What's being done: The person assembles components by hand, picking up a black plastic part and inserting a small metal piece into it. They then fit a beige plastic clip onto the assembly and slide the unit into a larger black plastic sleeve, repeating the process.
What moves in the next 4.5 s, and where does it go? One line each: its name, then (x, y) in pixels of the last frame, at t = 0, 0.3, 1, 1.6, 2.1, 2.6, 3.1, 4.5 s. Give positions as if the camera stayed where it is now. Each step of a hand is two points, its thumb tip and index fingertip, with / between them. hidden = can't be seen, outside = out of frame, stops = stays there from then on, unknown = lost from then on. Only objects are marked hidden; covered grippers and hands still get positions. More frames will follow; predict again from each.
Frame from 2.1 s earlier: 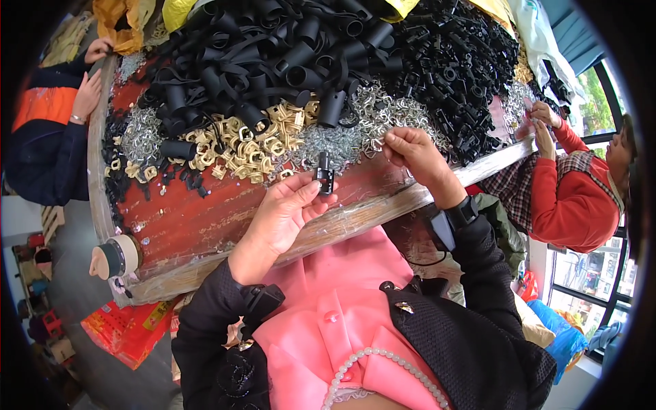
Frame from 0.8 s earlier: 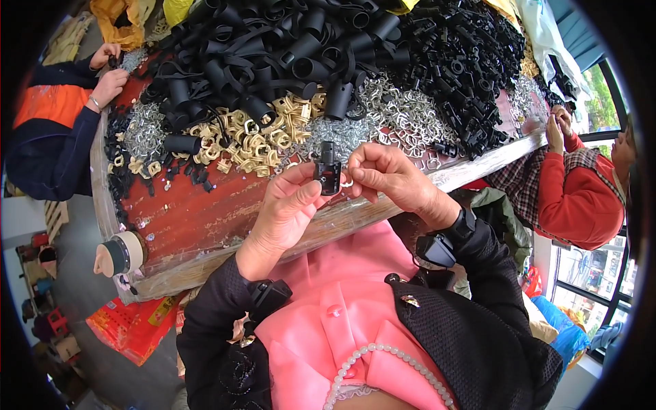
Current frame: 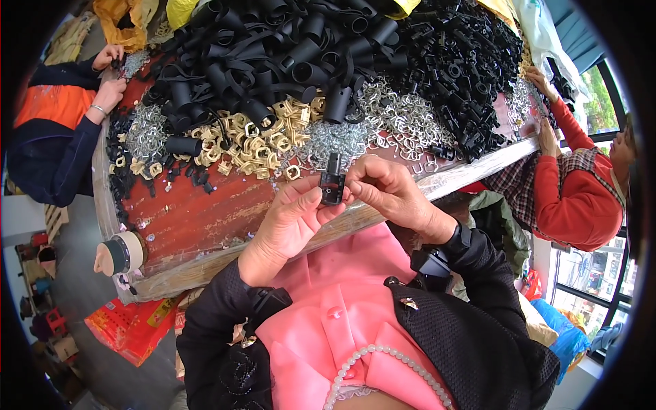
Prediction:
black plastic lock body: (332, 181) (331, 186) (334, 187) (337, 195) (261, 188) (319, 195) (314, 193) (307, 167)
U-shaped metal piece: (345, 187) (344, 192) (336, 198) hidden hidden hidden hidden hidden
beige plastic clip: (293, 172) (293, 172) (293, 172) (293, 172) (287, 165) (322, 208) (312, 205) (305, 178)
left hand: (315, 190)/(337, 181) (312, 193)/(336, 184) (318, 197)/(333, 184) (326, 210)/(339, 198) (257, 198)/(260, 187) (307, 207)/(316, 195) (303, 203)/(314, 197) (294, 177)/(310, 167)
right hand: (353, 185)/(351, 188) (352, 191)/(354, 192) (344, 198)/(350, 190) (345, 215)/(352, 200) (298, 176)/(293, 164) (334, 205)/(326, 194) (327, 200)/(333, 186) (330, 182)/(331, 170)

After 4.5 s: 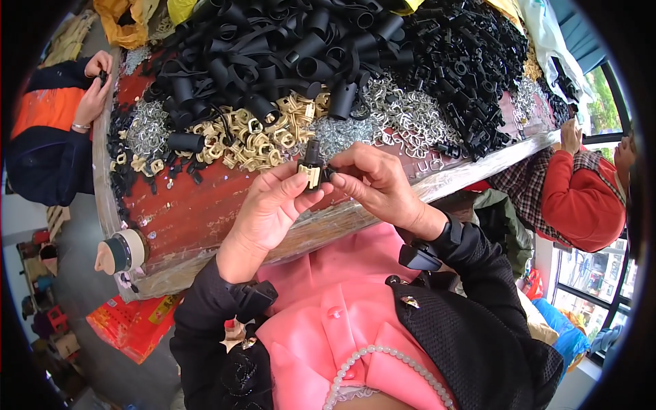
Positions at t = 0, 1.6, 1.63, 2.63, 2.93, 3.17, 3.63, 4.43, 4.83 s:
black plastic lock body: (312, 164) (336, 176) (334, 169) (320, 179) (315, 179) (310, 181) (313, 186) hidden hidden
beige plastic clip: (310, 175) (328, 177) (323, 173) (310, 180) (315, 180) (315, 180) (322, 183) hidden hidden
black sleeve with strap: (342, 99) (342, 99) (342, 99) (373, 158) (362, 174) (356, 181) (352, 191) (373, 205) hidden
left hand: (299, 174)/(315, 164) (325, 179)/(339, 180) (320, 175)/(334, 176) (310, 179)/(315, 164) (318, 181)/(317, 169) (322, 184)/(319, 172) (328, 188)/(328, 180) (315, 172)/(329, 169) (299, 178)/(310, 166)
right hand: (336, 180)/(337, 168) (344, 187)/(342, 162) (347, 180)/(344, 155) (378, 165)/(355, 147) (359, 185)/(344, 163) (350, 205)/(335, 172) (347, 214)/(329, 172) (370, 227)/(345, 184) (469, 210)/(470, 194)

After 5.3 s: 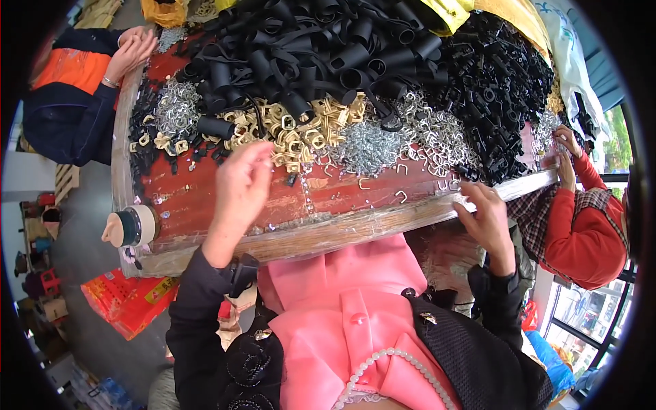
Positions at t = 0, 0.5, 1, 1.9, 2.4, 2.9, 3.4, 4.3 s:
black plastic lock body: hidden hidden (403, 159) (327, 177) (348, 172) (353, 189) (346, 186) (362, 195)
small metal spring: hidden hidden hidden hidden (382, 168) (374, 177) (366, 183) hidden
left hand: (268, 164)/(274, 148) (237, 168)/(230, 154) (378, 186)/(382, 158) (339, 185)/(348, 178) (354, 190)/(365, 174) (369, 193)/(365, 189) (367, 191)/(363, 191) (348, 187)/(366, 188)
right hand: (463, 202)/(468, 185) (433, 125)/(436, 109) (417, 166)/(417, 159) (397, 161)/(396, 157) (391, 170)/(386, 164) (380, 186)/(372, 176) (375, 195)/(371, 190) (378, 203)/(377, 198)

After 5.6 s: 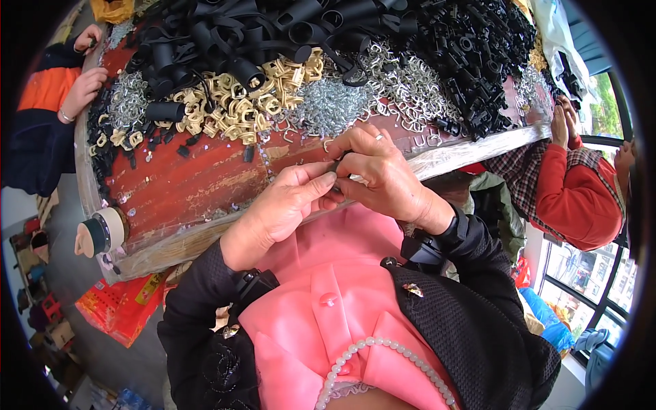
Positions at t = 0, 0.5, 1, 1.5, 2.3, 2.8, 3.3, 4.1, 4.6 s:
black plastic lock body: (337, 174) (336, 172) (332, 160) (326, 153) (327, 159) (329, 162) (318, 172) (264, 141) (277, 145)
U-shaped metal piece: hidden hidden (405, 105) (353, 152) (346, 169) (332, 174) hidden hidden hidden
beige plastic clip: hidden hidden hidden hidden hidden hidden hidden (275, 173) (316, 158)
left hand: (329, 172)/(344, 171) (322, 178)/(340, 170) (317, 166)/(332, 158) (310, 163)/(325, 151) (308, 167)/(328, 153) (315, 174)/(331, 162) (310, 188)/(323, 176) (251, 154)/(266, 140) (266, 158)/(281, 143)
right hand: (347, 181)/(349, 176) (413, 105)/(411, 93) (409, 100)/(408, 104) (362, 146)/(360, 152) (354, 171)/(361, 168) (342, 175)/(351, 171) (325, 190)/(335, 180) (303, 174)/(307, 152) (325, 156)/(323, 155)

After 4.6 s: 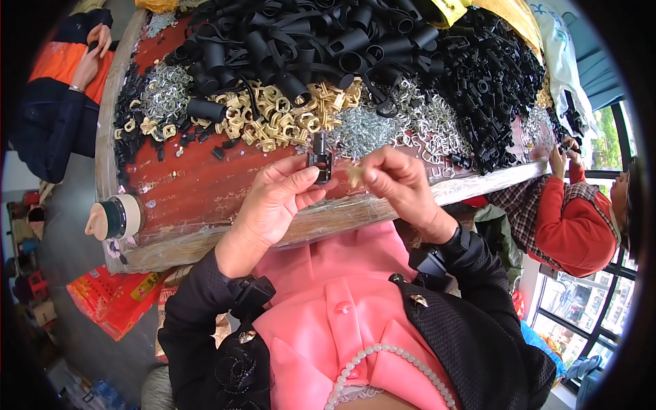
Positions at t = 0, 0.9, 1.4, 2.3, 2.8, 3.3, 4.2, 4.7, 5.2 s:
black plastic lock body: (320, 160) (251, 160) (250, 156) (331, 173) (310, 148) (319, 158) (319, 170) (326, 181) (336, 197)
beige plastic clip: (355, 176) (252, 169) (253, 165) (326, 175) (305, 154) (316, 159) (319, 168) hidden hidden
small black plastic cap: (285, 166) (285, 166) (299, 168) (333, 174) hidden hidden hidden hidden hidden
black sleeve with strap: (356, 64) (356, 64) (356, 64) (356, 64) (344, 51) (367, 153) (355, 171) (364, 198) (365, 206)
left hand: (310, 170)/(322, 159) (257, 173)/(262, 163) (253, 169)/(252, 157) (326, 176)/(339, 174) (308, 159)/(306, 149) (315, 161)/(318, 143) (328, 171)/(328, 155) (339, 183)/(342, 163) (309, 144)/(325, 136)
right hand: (364, 175)/(361, 174) (327, 182)/(325, 168) (293, 172)/(288, 165) (337, 187)/(338, 165) (348, 64)/(355, 42) (374, 114)/(348, 128) (369, 138)/(347, 147) (374, 246)/(316, 177) (376, 240)/(327, 179)

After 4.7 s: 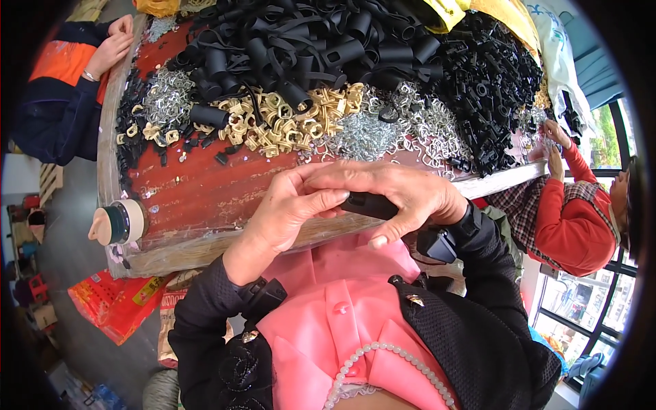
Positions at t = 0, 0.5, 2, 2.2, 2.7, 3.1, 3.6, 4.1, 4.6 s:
black plastic lock body: (329, 187) (340, 203) hidden hidden hidden hidden hidden hidden hidden
black plastic lock body: hidden hidden hidden hidden hidden hidden (322, 164) (328, 184) (329, 191)
left hand: (342, 190)/(344, 169) (312, 151)/(327, 142) (423, 94)/(432, 90) (423, 92)/(431, 89) (425, 98)/(432, 94) (418, 96)/(417, 85) (316, 159)/(326, 156) (318, 186)/(330, 176) (320, 193)/(332, 185)
right hand: (377, 250)/(319, 184) (379, 245)/(330, 186) (450, 123)/(456, 107) (451, 125)/(456, 108) (450, 126)/(455, 109) (445, 133)/(447, 119) (393, 172)/(385, 163) (389, 179)/(388, 165) (390, 176)/(392, 174)

